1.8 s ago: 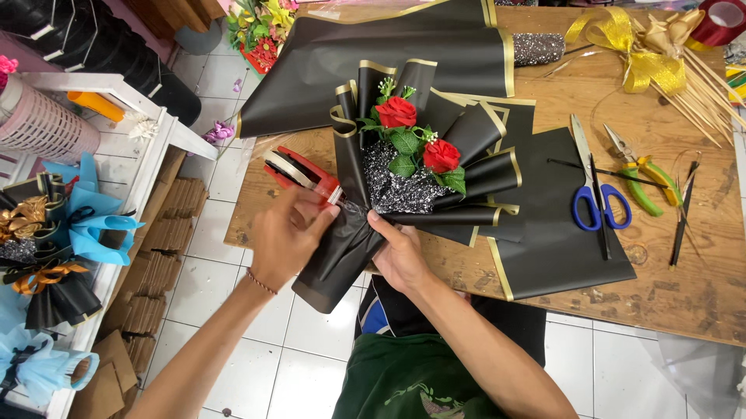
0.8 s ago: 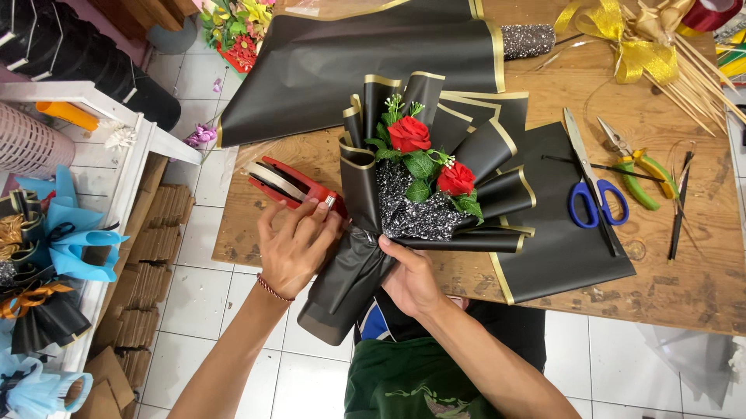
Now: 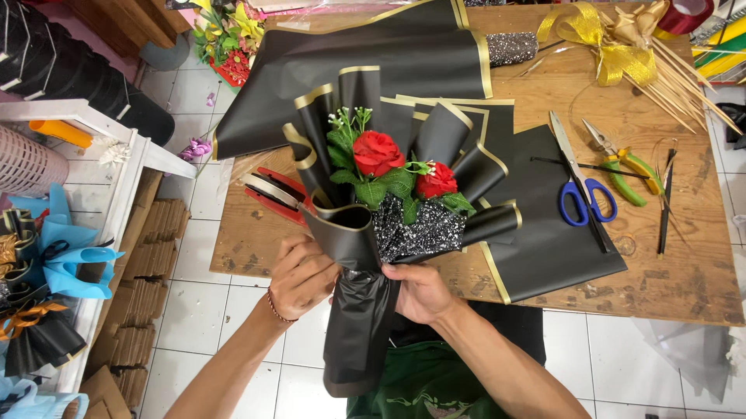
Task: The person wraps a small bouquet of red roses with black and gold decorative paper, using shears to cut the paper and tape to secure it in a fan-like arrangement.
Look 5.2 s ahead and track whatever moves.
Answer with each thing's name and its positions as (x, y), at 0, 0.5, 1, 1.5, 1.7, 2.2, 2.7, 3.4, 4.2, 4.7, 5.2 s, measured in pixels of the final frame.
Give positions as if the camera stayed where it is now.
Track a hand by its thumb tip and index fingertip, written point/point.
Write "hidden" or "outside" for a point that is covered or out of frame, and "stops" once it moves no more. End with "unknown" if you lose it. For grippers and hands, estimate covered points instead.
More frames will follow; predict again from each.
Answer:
red rose bouquet in black and gold wrapping: (390, 215) (400, 212) (397, 213) (383, 214) (379, 216) (385, 209) (356, 176) (346, 170) (395, 174) stops
small black paper sheet with gold border: (492, 122) (492, 122) (492, 122) (492, 122) (492, 122) (492, 122) (492, 122) (458, 179) (511, 180) (550, 208) (540, 200)
left hand: (338, 272)/(342, 274) (284, 242)/(276, 220) (303, 263)/(309, 279) (258, 304)/(266, 232) (278, 320)/(309, 239) (291, 290)/(301, 240) (369, 241)/(366, 238) (374, 235)/(374, 240) (439, 267)/(359, 223) (535, 216)/(532, 223) (526, 226)/(527, 226)
right hand: (385, 277)/(367, 263) (370, 265)/(353, 240) (377, 269)/(353, 278) (370, 270)/(357, 257) (368, 272)/(359, 256) (376, 266)/(360, 276) (380, 238)/(375, 223) (436, 206)/(484, 200) (579, 182)/(572, 196) (638, 190)/(617, 199) (576, 222)/(590, 236)

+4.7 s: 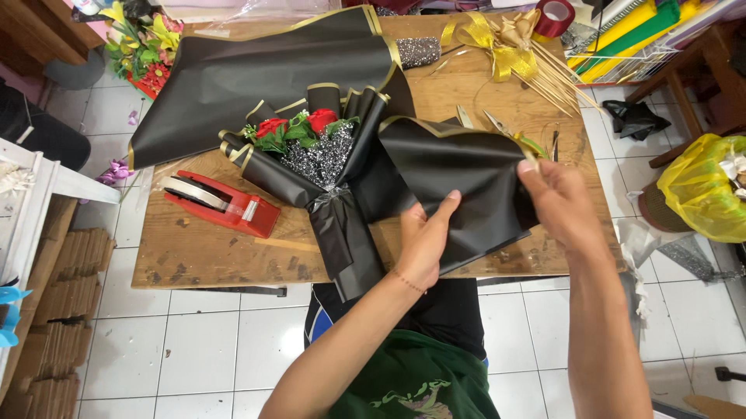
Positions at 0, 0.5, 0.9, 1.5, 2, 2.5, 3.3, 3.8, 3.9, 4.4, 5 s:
small black paper sheet with gold border: (460, 186) (454, 180) (446, 173) (448, 175) (456, 175) (427, 183) (357, 192) (336, 192) (333, 195) (321, 211) (381, 162)
left hand: (449, 194)/(449, 201) (447, 207)/(450, 208) (443, 200)/(461, 203) (466, 194)/(474, 208) (472, 195)/(480, 209) (430, 190)/(415, 169) (370, 203)/(367, 222) (347, 202)/(346, 226) (347, 206)/(347, 227) (296, 175)/(248, 166) (299, 209)/(272, 209)
right hand: (523, 161)/(511, 172) (479, 193)/(493, 206) (477, 209)/(474, 236) (467, 214)/(467, 240) (471, 217)/(475, 224) (454, 237)/(460, 250) (399, 220)/(393, 233) (377, 224)/(378, 231) (374, 225)/(375, 233) (374, 236)/(378, 243) (397, 195)/(396, 189)

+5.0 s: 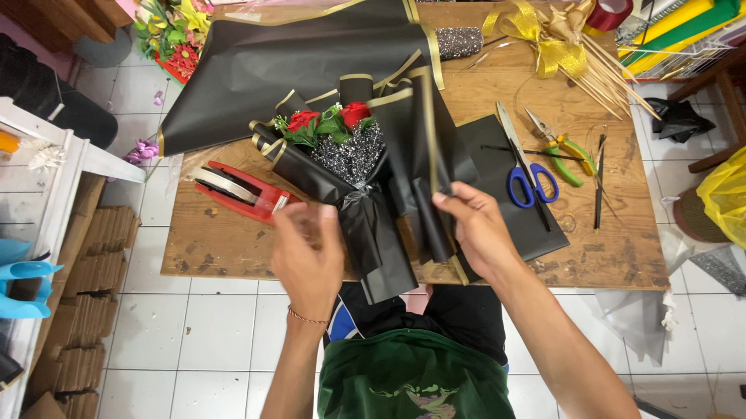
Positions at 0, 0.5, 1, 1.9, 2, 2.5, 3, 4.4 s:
red rose bouquet in black and gold wrapping: (347, 165) (357, 163) (363, 146) (362, 145) (362, 146) (363, 145) (373, 147) (413, 109)
small black paper sheet with gold border: (422, 163) (447, 183) (428, 184) (433, 162) (436, 163) (441, 164) (453, 177) (467, 178)
left hand: (333, 208)/(305, 206) (363, 192)/(318, 195) (363, 187)/(309, 190) (366, 200)/(310, 211) (367, 199)/(312, 210) (363, 201)/(304, 207) (375, 205)/(318, 212) (396, 234)/(390, 249)
right hand: (432, 196)/(431, 190) (452, 200)/(455, 206) (433, 203)/(436, 215) (405, 208)/(402, 224) (400, 213)/(402, 223) (398, 209)/(396, 193) (379, 197)/(390, 179) (373, 148)/(404, 160)

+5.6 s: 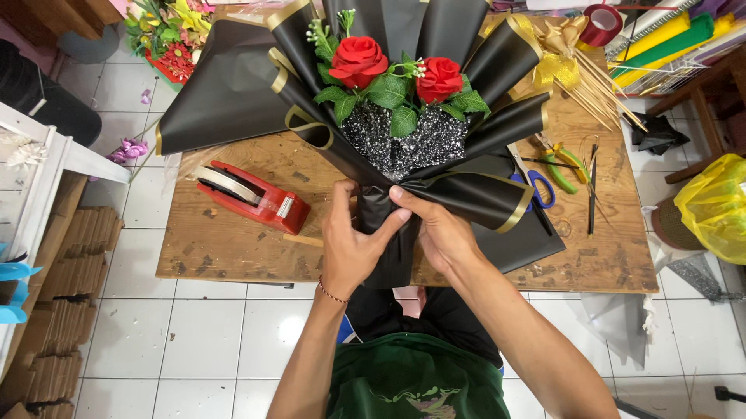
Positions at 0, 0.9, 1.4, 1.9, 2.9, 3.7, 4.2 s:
red rose bouquet in black and gold wrapping: (399, 134) (397, 130) (377, 128) (352, 107) (340, 118) (321, 183) (330, 187)
small black paper sheet with gold border: (469, 196) (465, 194) (464, 181) hidden hidden hidden (393, 235)
left hand: (406, 215)/(369, 191) (398, 212)/(363, 186) (515, 233)/(523, 216) (478, 156)/(456, 153) (509, 172)/(469, 133) (426, 229)/(465, 196) (265, 277)/(235, 280)
right hand: (396, 188)/(401, 175) (387, 193)/(397, 178) (402, 185)/(436, 202) (401, 196)/(448, 199) (406, 211)/(428, 200) (330, 239)/(340, 222) (335, 242)/(330, 231)

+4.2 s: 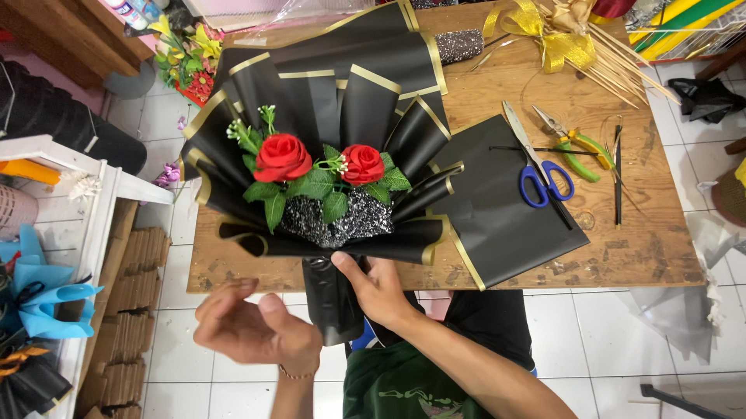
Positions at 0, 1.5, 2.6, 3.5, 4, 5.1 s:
small black paper sheet with gold border: (396, 242) (410, 237) (411, 248) (417, 250) (410, 251) hidden
left hand: (260, 296)/(234, 299) (236, 295)/(274, 309) (253, 274)/(244, 246) (176, 285)/(196, 252) (223, 331)/(214, 246) (417, 236)/(411, 233)
right hand: (338, 254)/(334, 242) (348, 253)/(347, 247) (345, 263)/(341, 253) (350, 268)/(347, 244) (346, 256)/(351, 266) (354, 250)/(350, 236)

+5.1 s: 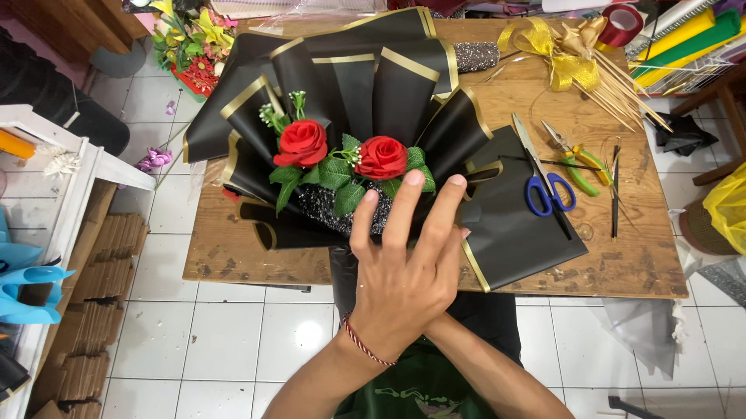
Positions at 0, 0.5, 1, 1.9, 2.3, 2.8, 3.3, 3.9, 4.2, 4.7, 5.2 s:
red rose bouquet in black and gold wrapping: (350, 186) (382, 188) (379, 191) (366, 162) (362, 164) (362, 165) (362, 170) (364, 173) (364, 174) (379, 167) (423, 181)
small black paper sheet with gold border: hidden (451, 239) (444, 240) (414, 191) (404, 191) (401, 198) (397, 211) (397, 212) (397, 213) (433, 191) (480, 205)
red tape dispenser: (231, 194) (231, 194) (231, 194) (231, 194) (231, 194) (231, 194) (231, 194) (231, 194) (231, 194) (296, 198) (337, 206)
left hand: (466, 225)/(453, 224) (355, 265)/(329, 241) (358, 251)/(326, 219) (289, 211)/(298, 213) (265, 204)/(268, 204) (328, 213)/(319, 224) (342, 211)/(321, 230) (346, 220)/(325, 239) (346, 222)/(334, 237) (317, 220)/(292, 209) (323, 223)/(301, 209)
right hand: (371, 243)/(366, 229) (375, 241)/(368, 232) (370, 243)/(363, 227) (350, 204)/(355, 204) (342, 202)/(351, 203) (344, 207)/(353, 211) (345, 207)/(352, 210) (341, 216)/(349, 223) (342, 218)/(345, 225) (371, 215)/(367, 210) (418, 228)/(403, 224)

